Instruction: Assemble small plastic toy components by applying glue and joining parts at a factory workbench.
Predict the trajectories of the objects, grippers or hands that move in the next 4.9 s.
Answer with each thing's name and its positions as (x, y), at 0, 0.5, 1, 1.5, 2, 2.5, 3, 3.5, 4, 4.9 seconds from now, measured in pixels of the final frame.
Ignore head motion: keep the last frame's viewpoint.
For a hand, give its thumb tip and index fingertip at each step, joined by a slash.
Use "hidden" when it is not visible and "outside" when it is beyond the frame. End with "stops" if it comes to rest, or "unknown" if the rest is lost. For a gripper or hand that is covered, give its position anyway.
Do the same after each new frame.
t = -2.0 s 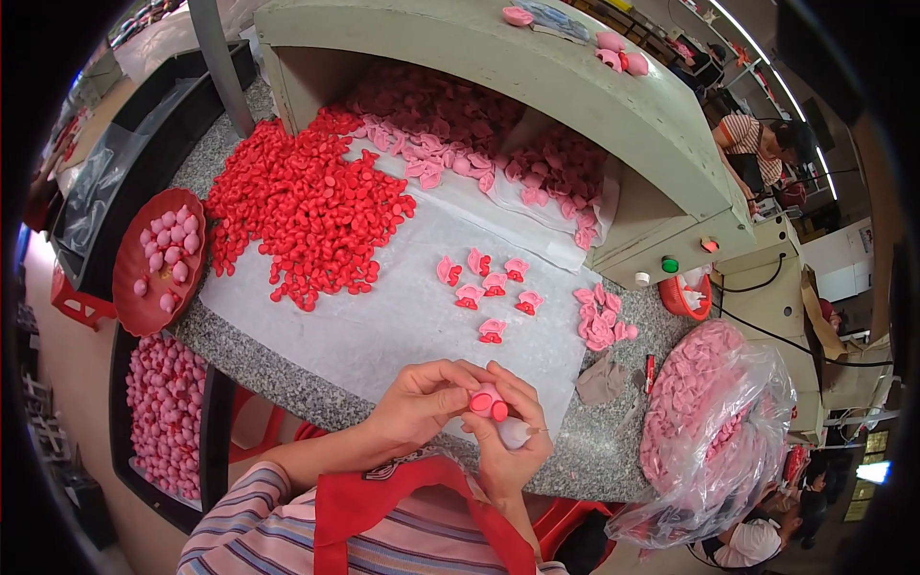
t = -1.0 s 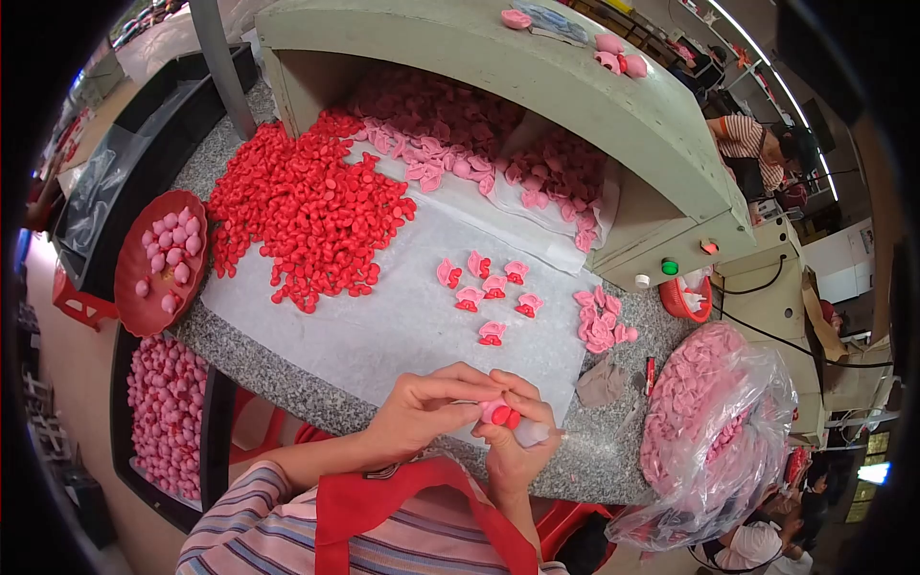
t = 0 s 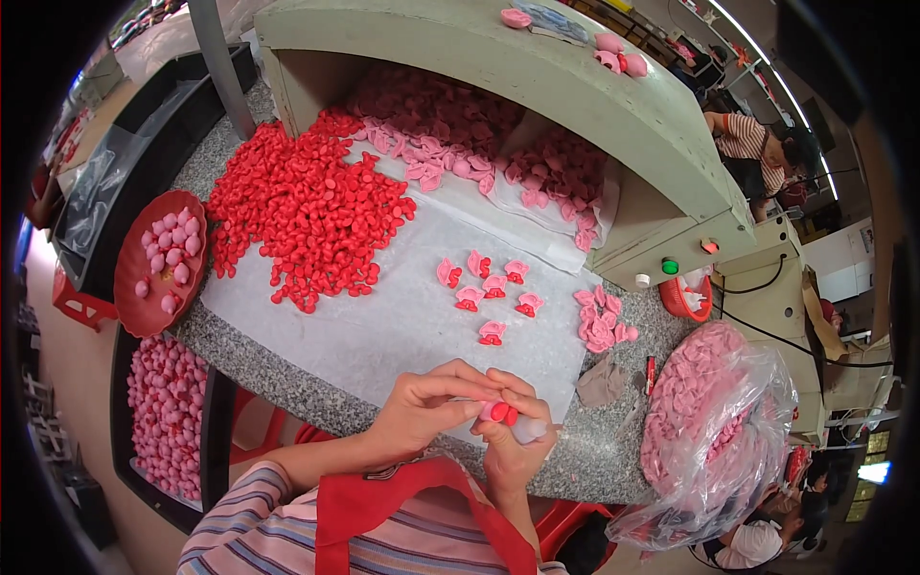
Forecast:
round pink toy with red feet: (496, 411) (495, 406) (488, 414) (472, 390) (485, 377) (445, 408) (163, 237) hidden hidden (151, 315)
translucent glue bottle: (529, 428) (526, 425) (521, 435) (522, 430) (598, 403) (525, 418) (591, 436) (564, 487) (571, 497) (571, 428)
small grey cloth: (601, 384) (601, 384) (601, 384) (601, 384) (600, 379) (501, 375) (595, 401) (603, 421) (621, 437) (634, 400)
right hand: (477, 424)/(504, 393) (477, 421)/(501, 391) (465, 425)/(501, 400) (473, 410)/(498, 401) (583, 384)/(593, 381) (492, 402)/(497, 392) (587, 422)/(594, 418) (578, 464)/(577, 448) (582, 468)/(574, 465) (558, 437)/(592, 395)

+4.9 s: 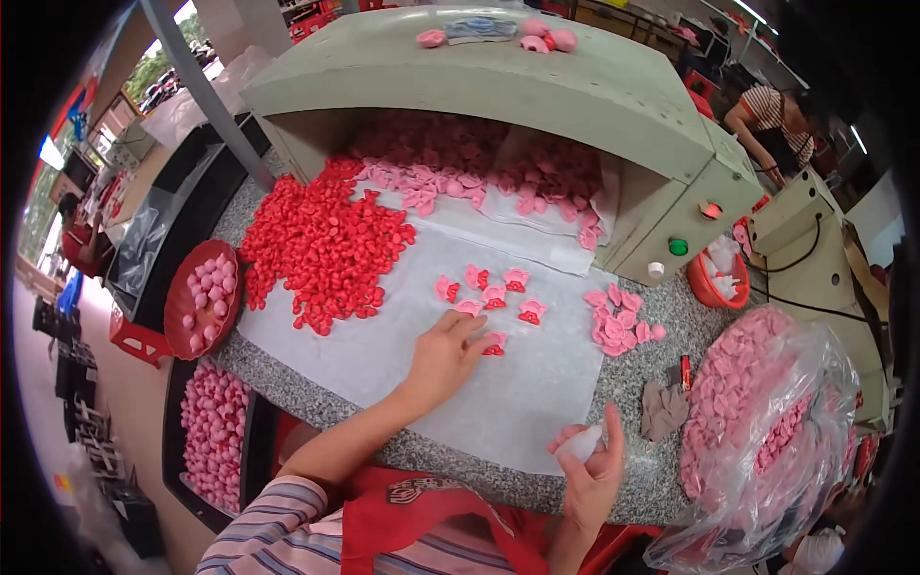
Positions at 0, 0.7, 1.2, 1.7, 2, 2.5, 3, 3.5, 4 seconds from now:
translucent glue bottle: (581, 446) (563, 439) (545, 433) (489, 461) (483, 459) (478, 460) (478, 461) stops
pink toy half with red feet: (493, 344) (452, 347) (436, 355) (450, 372) (449, 372) (449, 376) (448, 380) stops
left hand: (479, 340)/(480, 323) (452, 320)/(467, 316) (422, 352)/(455, 334) (428, 376)/(458, 349) (426, 376)/(457, 350) unknown
right hand: (564, 455)/(605, 409) (510, 389)/(538, 358) (536, 426)/(562, 403) (467, 449)/(490, 430) (461, 445)/(477, 427) (460, 449)/(475, 427) (463, 448)/(475, 429) (458, 443)/(473, 425) (464, 448)/(481, 430)

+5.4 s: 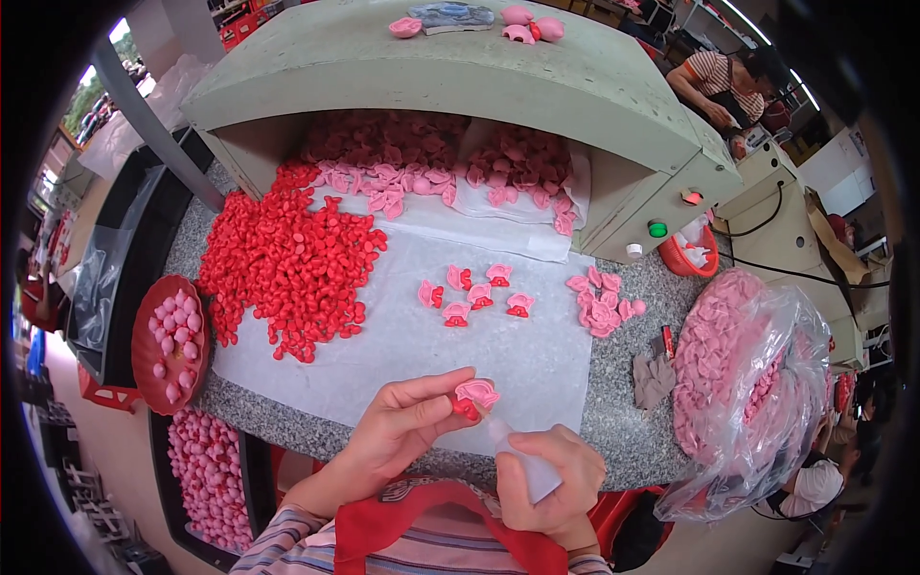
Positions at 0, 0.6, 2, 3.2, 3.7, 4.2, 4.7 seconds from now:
pink toy half with red feet: (473, 397) (467, 398) (454, 391) stops
left hand: (448, 398)/(470, 369) (444, 403)/(466, 370) (427, 400)/(448, 360) (426, 404)/(442, 360) (424, 408)/(436, 362) unknown

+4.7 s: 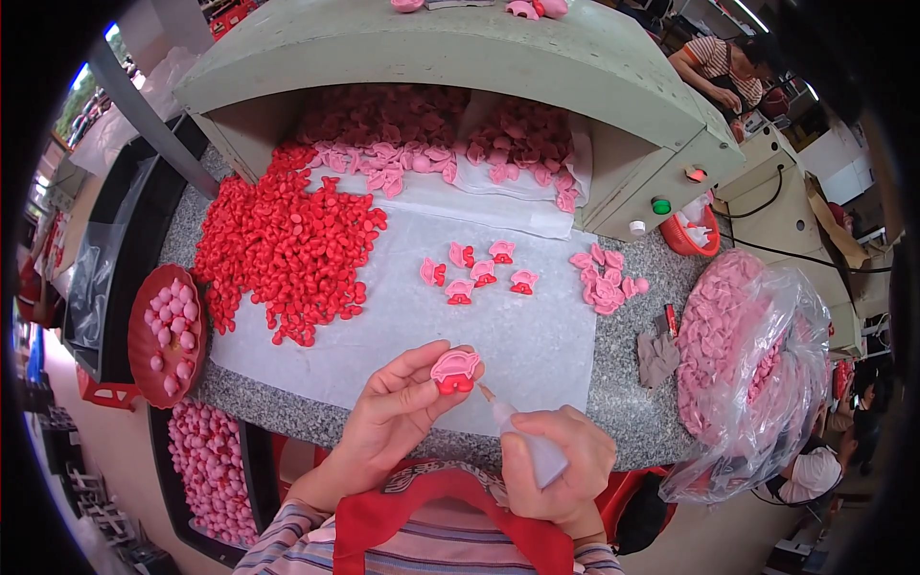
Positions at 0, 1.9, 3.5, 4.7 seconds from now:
translucent glue bottle: (535, 450) (528, 467) (545, 459) (578, 399)
left hand: (431, 386)/(446, 340) (429, 385)/(446, 340) (433, 385)/(453, 346) (442, 358)/(465, 340)
right hand: (510, 434)/(528, 417) (501, 454)/(521, 435) (527, 442)/(547, 413) (562, 385)/(564, 379)

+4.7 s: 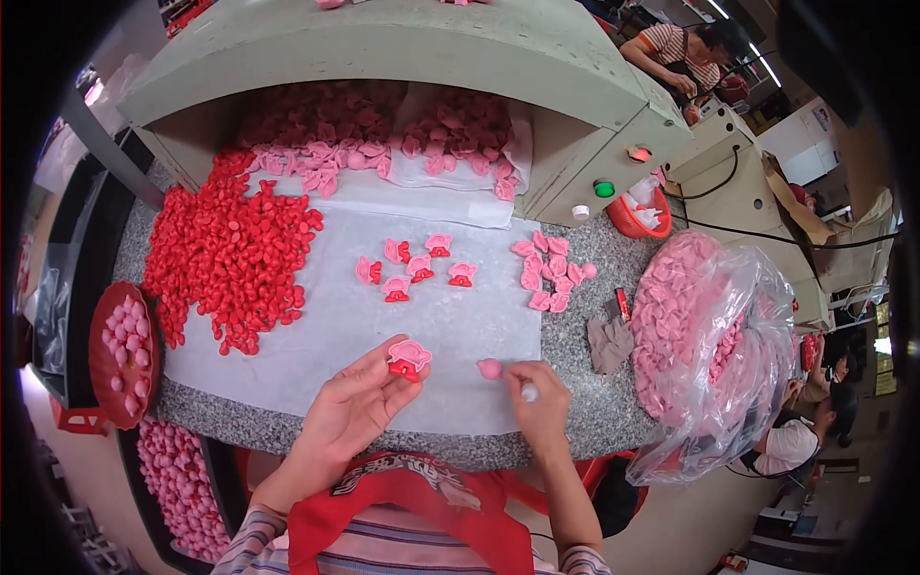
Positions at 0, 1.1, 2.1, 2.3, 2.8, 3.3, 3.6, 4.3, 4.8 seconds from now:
translucent glue bottle: (529, 391) (497, 430) (493, 446) (492, 451) (481, 461) (480, 450) (473, 415) (451, 413) (484, 398)
pink toy half with red feet: (408, 358) (428, 385) (430, 405) (432, 407) (427, 408) (423, 406) (419, 394) (404, 374) (415, 384)
pink dome-shaped toy shell: (490, 368) (451, 389) (442, 400) (442, 402) (435, 406) (429, 406) (423, 392) (407, 374) (424, 385)
left hand: (378, 359)/(403, 338) (408, 394)/(418, 358) (419, 423)/(429, 383) (422, 424)/(435, 387) (434, 435)/(429, 392) (426, 425)/(424, 405) (412, 405)/(413, 378) (379, 365)/(424, 370) (429, 400)/(419, 362)
right hand: (512, 378)/(513, 371) (454, 408)/(463, 376) (443, 418)/(455, 394) (443, 420)/(456, 398) (436, 418)/(449, 405) (432, 419)/(445, 397) (418, 415)/(426, 375) (406, 391)/(415, 365) (435, 401)/(437, 368)

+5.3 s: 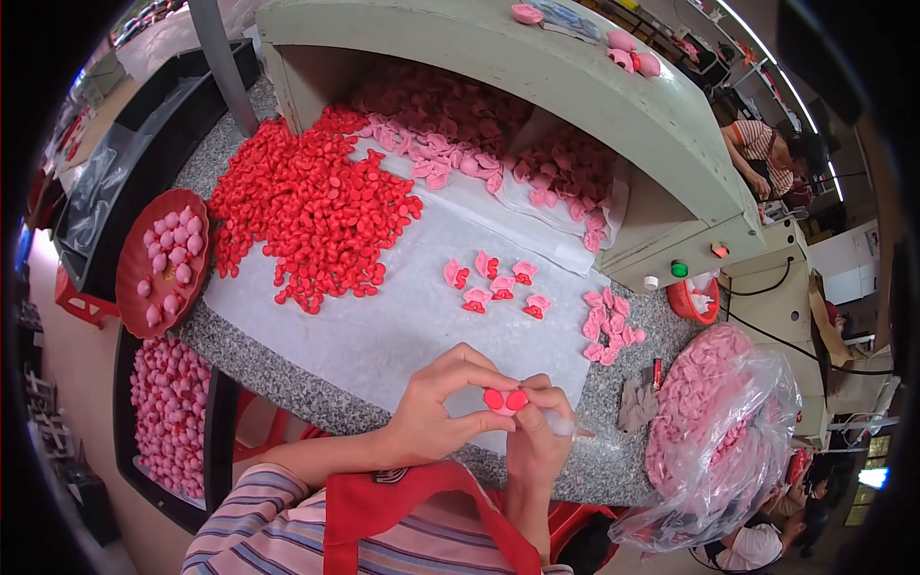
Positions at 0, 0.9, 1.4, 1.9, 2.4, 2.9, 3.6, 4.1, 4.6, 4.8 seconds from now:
translucent glue bottle: (559, 423) (537, 437) (558, 425) (549, 420) (540, 406) (529, 425) (534, 413) (555, 395) (529, 409) (521, 420)
pink toy half with red feet: (503, 400) (504, 409) (524, 411) (516, 406) (511, 396) (489, 369) (487, 369) (482, 364) (478, 367) (471, 374)
pink dome-shaped toy shell: (505, 407) (498, 413) (516, 411) (509, 407) (506, 399) (487, 376) (486, 376) (480, 370) (480, 373) (474, 380)
left hand: (508, 424)/(508, 384) (499, 421)/(509, 396) (509, 429)/(528, 396) (500, 411)/(510, 401) (500, 408)/(514, 386) (466, 365)/(490, 353) (466, 367)/(487, 356) (451, 349)/(487, 353) (455, 356)/(488, 343) (454, 365)/(486, 344)
right hand: (517, 411)/(528, 387) (477, 442)/(505, 379) (522, 428)/(532, 387) (513, 419)/(521, 385) (518, 405)/(515, 372) (492, 391)/(511, 372) (496, 386)/(503, 378) (513, 376)/(508, 357) (496, 381)/(502, 360) (486, 391)/(493, 372)

